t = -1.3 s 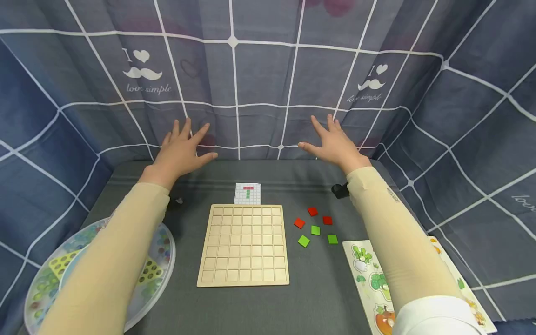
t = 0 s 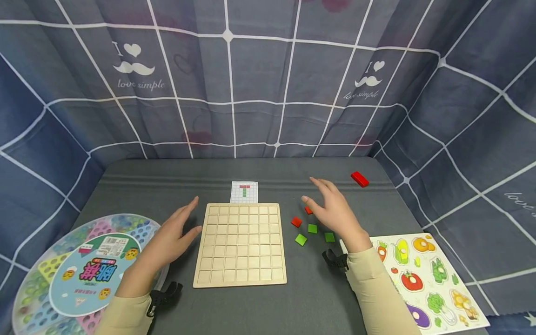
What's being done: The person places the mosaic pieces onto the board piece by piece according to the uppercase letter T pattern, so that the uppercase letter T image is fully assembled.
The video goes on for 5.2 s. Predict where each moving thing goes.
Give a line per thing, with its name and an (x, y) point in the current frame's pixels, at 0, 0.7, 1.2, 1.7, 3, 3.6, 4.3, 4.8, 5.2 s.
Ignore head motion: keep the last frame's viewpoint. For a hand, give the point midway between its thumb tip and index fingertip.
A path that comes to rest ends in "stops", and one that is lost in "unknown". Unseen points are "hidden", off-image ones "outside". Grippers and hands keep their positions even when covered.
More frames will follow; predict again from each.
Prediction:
red square mosaic tile: (296, 221) (296, 221) (296, 221) (296, 221) (295, 220) (292, 214) (250, 209) (234, 217) (232, 217)
left hand: (195, 214) (199, 237) stops
right hand: (306, 189) (300, 211) (300, 215) (299, 220) (294, 221) (292, 215) (247, 211) (232, 217) (231, 219)

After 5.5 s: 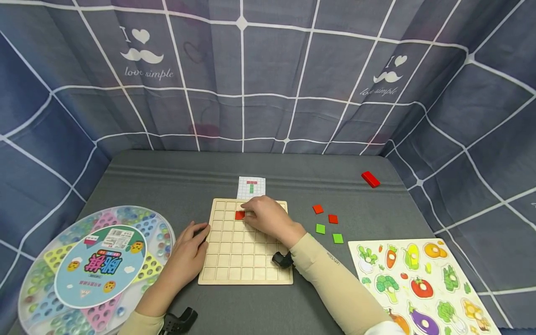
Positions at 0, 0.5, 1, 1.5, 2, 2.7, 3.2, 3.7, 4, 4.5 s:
red square mosaic tile: (317, 208) (318, 208) (318, 209) (318, 209) (318, 208) (318, 206) (302, 199) (263, 209) (252, 215) (250, 216)
right hand: (241, 213) (279, 200) (312, 202) (318, 208) (317, 210) (317, 209) (299, 203) (261, 210) (250, 217) (246, 219)

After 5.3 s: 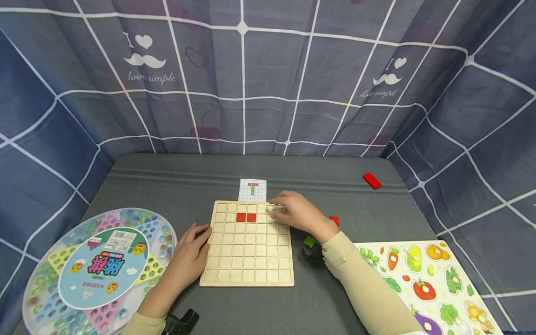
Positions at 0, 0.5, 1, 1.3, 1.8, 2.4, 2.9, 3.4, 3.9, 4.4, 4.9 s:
red square mosaic tile: (334, 220) (334, 220) (334, 220) (334, 219) (334, 220) (334, 218) (331, 214) (311, 211) (277, 213) (262, 217) (261, 218)
right hand: (268, 211) (310, 207) (333, 215) (332, 219) (333, 220) (333, 221) (329, 217) (308, 213) (274, 215) (258, 220) (258, 220)

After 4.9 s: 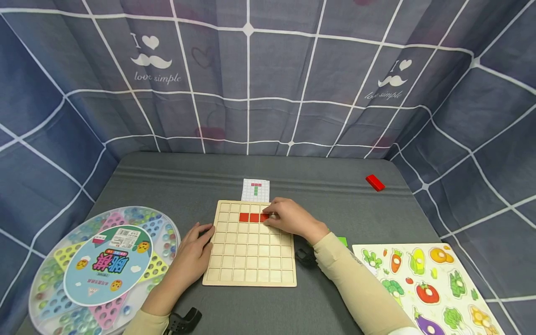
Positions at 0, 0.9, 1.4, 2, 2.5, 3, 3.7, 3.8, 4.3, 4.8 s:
green square mosaic tile: (312, 242) (312, 242) (311, 241) (312, 241) (312, 242) (312, 241) (311, 239) (310, 238) (295, 230) (266, 226)
right hand: (261, 220) (300, 230) (309, 240) (309, 244) (309, 245) (310, 245) (310, 241) (309, 241) (293, 233) (264, 227)

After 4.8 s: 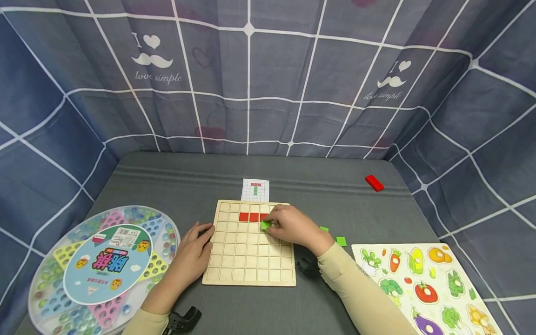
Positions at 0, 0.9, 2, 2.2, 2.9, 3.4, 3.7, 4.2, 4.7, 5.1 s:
green square mosaic tile: (265, 225) (252, 228) stops
green square mosaic tile: (324, 229) (324, 229) hidden hidden (324, 230) (324, 230) (323, 230) (318, 228) (294, 226) (270, 230)
right hand: (264, 227) (251, 229) (290, 222) (300, 223) (319, 232) (322, 233) (322, 233) (316, 230) (291, 228) (268, 233)

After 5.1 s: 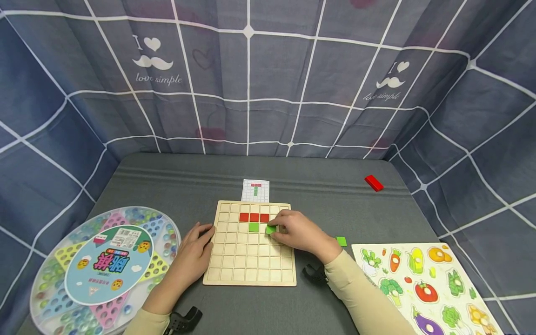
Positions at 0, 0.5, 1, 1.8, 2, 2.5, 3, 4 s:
green square mosaic tile: (270, 230) (254, 238) stops
right hand: (268, 233) (250, 241) (249, 242) (285, 232) (294, 232) (317, 235) (331, 239) (339, 242)

